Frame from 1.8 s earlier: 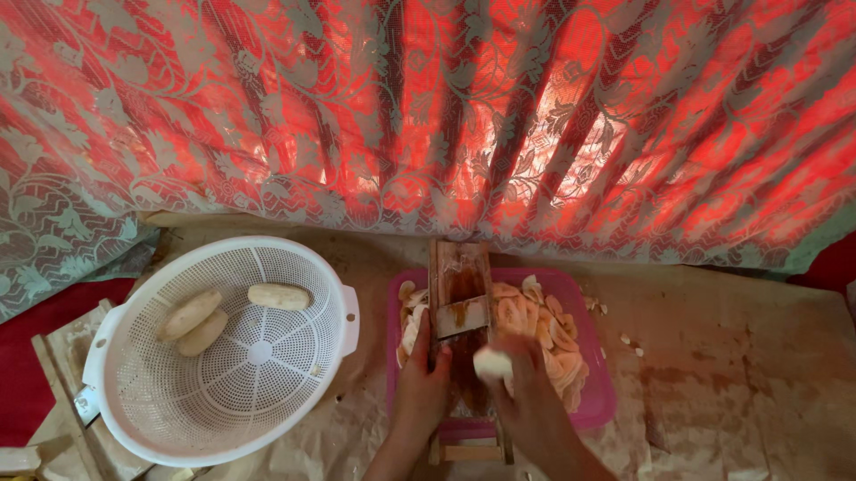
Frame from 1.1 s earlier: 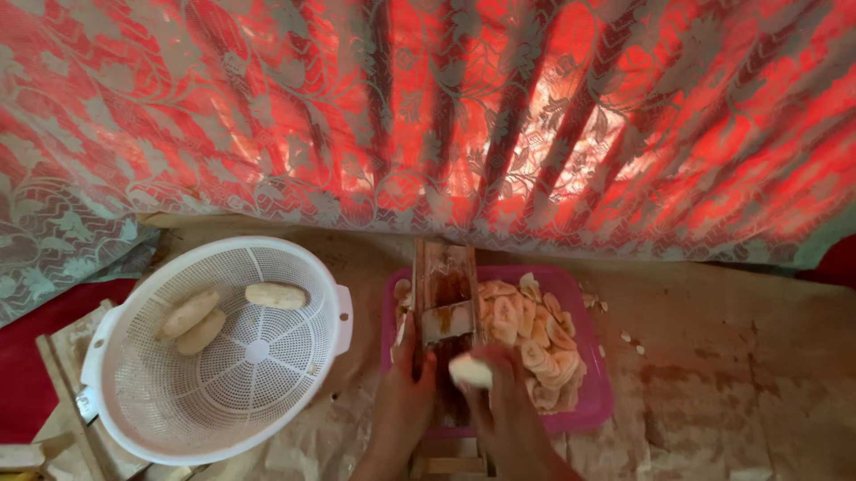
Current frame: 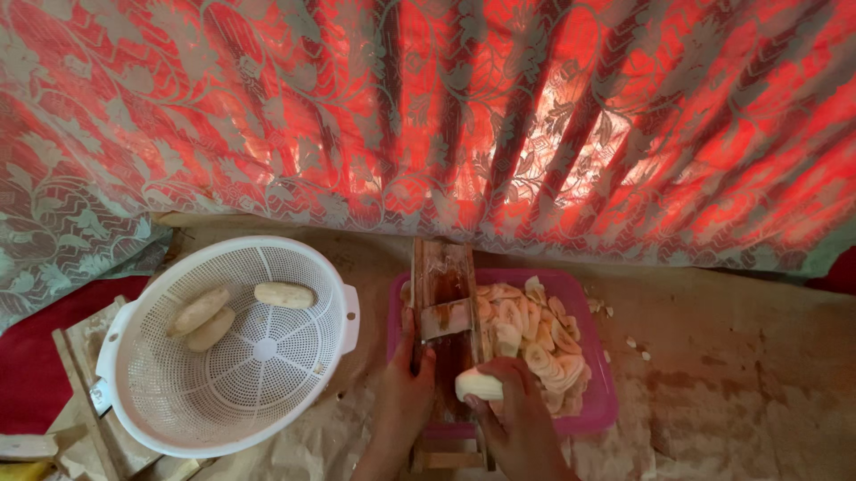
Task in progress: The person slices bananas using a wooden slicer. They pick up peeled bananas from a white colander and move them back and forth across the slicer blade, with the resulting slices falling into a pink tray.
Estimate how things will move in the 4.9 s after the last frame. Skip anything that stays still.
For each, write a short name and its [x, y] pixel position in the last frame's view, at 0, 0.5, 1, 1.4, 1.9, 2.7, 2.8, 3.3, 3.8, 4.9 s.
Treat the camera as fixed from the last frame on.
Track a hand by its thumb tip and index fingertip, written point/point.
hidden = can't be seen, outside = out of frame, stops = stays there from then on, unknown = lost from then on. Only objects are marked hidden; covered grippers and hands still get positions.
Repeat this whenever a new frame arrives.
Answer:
wooden slicer: [448, 351] [449, 352] [442, 356] [443, 357] [446, 354] [442, 354] [444, 353] [445, 355] [444, 354] [426, 358]
peeled banana: [479, 385] [473, 361] [464, 309] [453, 284] [462, 303] [459, 324] [469, 381] [465, 336] [454, 294] [439, 299]
left hand: [430, 349]/[406, 307] [432, 349]/[407, 306] [426, 351]/[399, 311] [425, 355]/[400, 313] [427, 352]/[403, 307] [425, 357]/[401, 316] [426, 352]/[403, 314] [426, 356]/[402, 320] [426, 354]/[400, 312] [408, 355]/[379, 310]
right hand: [469, 386]/[483, 355] [471, 375]/[479, 346] [461, 321]/[468, 298] [449, 292]/[458, 269] [458, 310]/[468, 282] [456, 334]/[467, 308] [462, 388]/[470, 361] [462, 348]/[468, 319] [450, 302]/[456, 276] [433, 306]/[443, 284]

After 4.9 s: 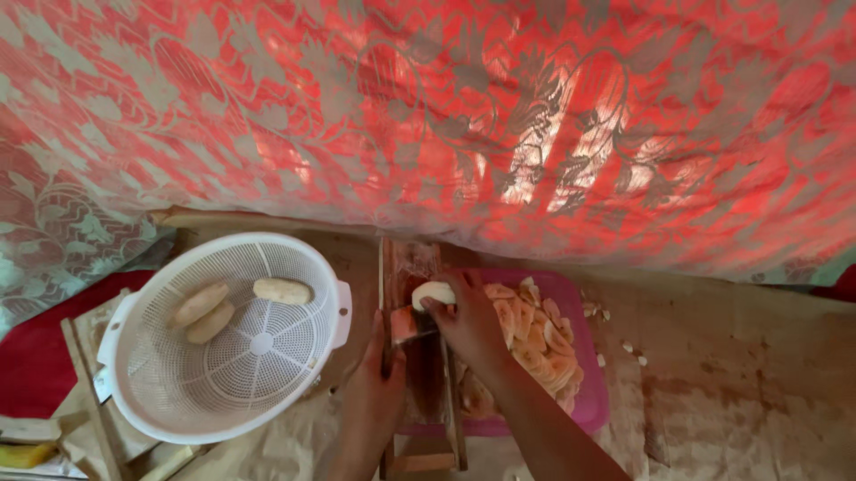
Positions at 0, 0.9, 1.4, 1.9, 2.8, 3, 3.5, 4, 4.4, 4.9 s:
peeled banana: [433, 295] [430, 375] [430, 388] [425, 360] [411, 274] [413, 329] [411, 293] [405, 266] [411, 329] [417, 369]
right hand: [426, 302]/[437, 280] [439, 402]/[434, 352] [431, 404]/[428, 372] [433, 387]/[430, 354] [412, 282]/[414, 264] [420, 348]/[421, 321] [413, 304]/[418, 285] [406, 274]/[414, 253] [417, 344]/[420, 315] [421, 387]/[421, 359]

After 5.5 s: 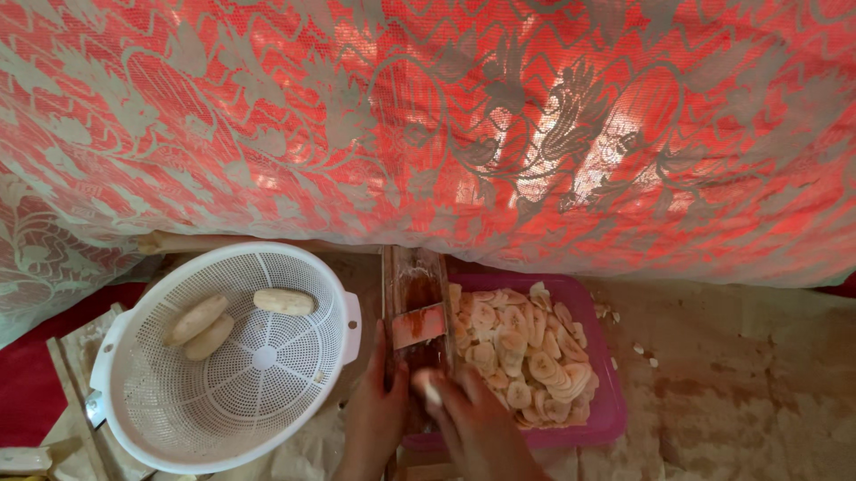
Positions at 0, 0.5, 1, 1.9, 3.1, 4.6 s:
wooden slicer: [421, 359] [421, 357] [422, 356] [418, 357] [421, 357] [411, 323]
peeled banana: [428, 385] [432, 394] [429, 373] [411, 280] [423, 295] [447, 239]
left hand: [404, 364]/[374, 317] [402, 359]/[375, 317] [402, 363]/[374, 321] [400, 358]/[373, 316] [402, 364]/[377, 321] [383, 322]/[387, 275]
right hand: [436, 410]/[429, 379] [438, 414]/[434, 387] [441, 396]/[432, 366] [412, 291]/[408, 267] [435, 310]/[423, 289] [442, 322]/[434, 308]

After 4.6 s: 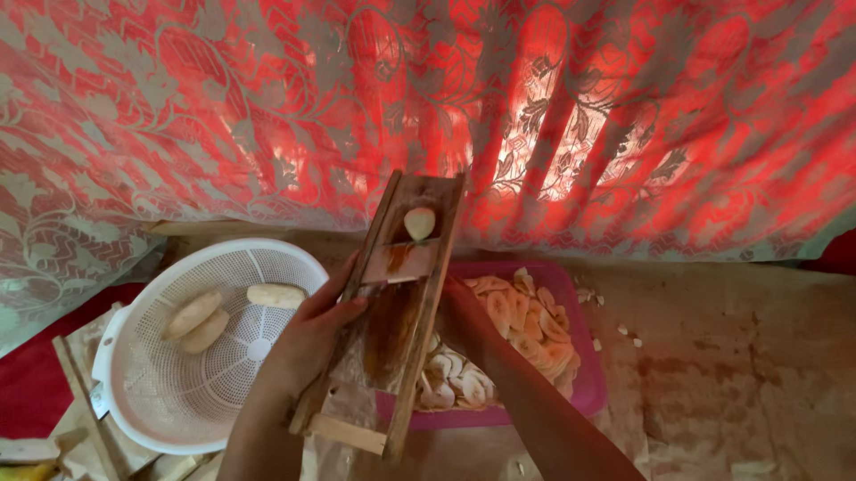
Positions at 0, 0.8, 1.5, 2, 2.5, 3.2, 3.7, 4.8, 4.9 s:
wooden slicer: [388, 302] [456, 356] [465, 350] [468, 348] [461, 352] stops
peeled banana: [420, 222] [462, 286] [464, 348] [471, 364] [461, 336] [470, 368] [464, 346] [469, 337] [468, 314]
left hand: [360, 301]/[365, 258] [435, 358]/[416, 314] [444, 348]/[425, 309] [448, 355]/[429, 316] stops
right hand: [425, 306]/[418, 293] [472, 306]/[470, 276] [473, 373]/[462, 340] [478, 382]/[467, 352] [466, 354]/[459, 333] [477, 382]/[469, 356] [468, 361]/[464, 343] [468, 350]/[467, 330] [467, 323]/[469, 304]

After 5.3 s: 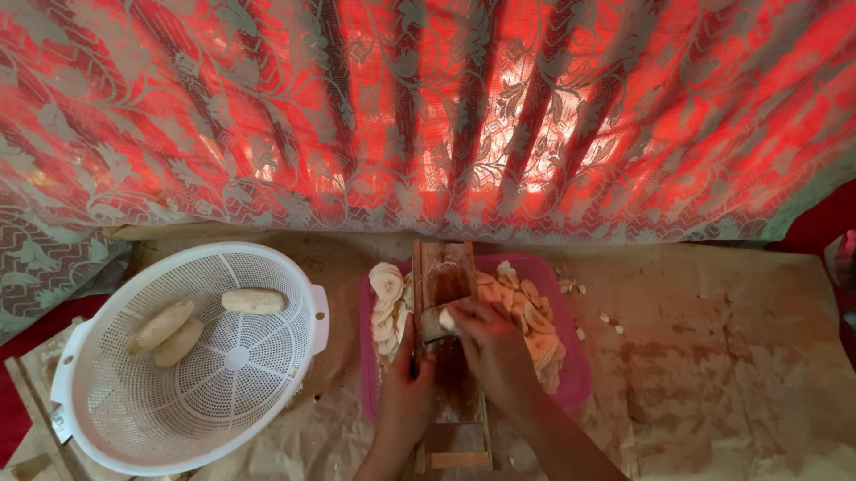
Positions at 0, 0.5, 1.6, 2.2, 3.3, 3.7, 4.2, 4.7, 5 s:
peeled banana: [448, 319] [449, 302] [454, 350] [456, 358] [459, 333] [456, 315] [459, 299] [461, 331] [459, 303]
right hand: [460, 332]/[451, 305] [454, 308]/[447, 291] [460, 365]/[464, 342] [462, 342]/[463, 322] [459, 348]/[462, 323] [458, 329]/[463, 306] [459, 308]/[466, 288] [460, 338]/[465, 317] [457, 312]/[463, 291]

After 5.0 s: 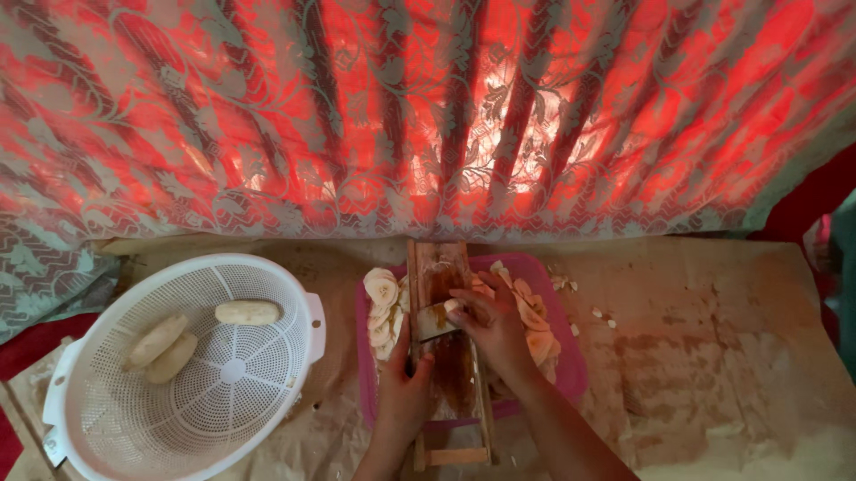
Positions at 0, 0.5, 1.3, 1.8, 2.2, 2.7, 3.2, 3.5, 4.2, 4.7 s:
peeled banana: [452, 306] [453, 340] [447, 348] [446, 315] [446, 333] [439, 316] [449, 346] [449, 326] [449, 312] hidden
left hand: [427, 356]/[406, 317] [427, 358]/[408, 317] [427, 358]/[407, 319] [425, 356]/[406, 318] [424, 357]/[405, 316] [422, 356]/[401, 317] [426, 364]/[405, 324] [425, 364]/[403, 323] [427, 363]/[406, 322] [427, 358]/[429, 343]
right hand: [450, 315]/[456, 294] [452, 349]/[457, 332] [446, 351]/[451, 341] [445, 325]/[452, 313] [443, 337]/[450, 329] [436, 318]/[446, 309] [450, 353]/[455, 345] [450, 329]/[457, 322] [450, 313]/[454, 309] [238, 309]/[232, 304]

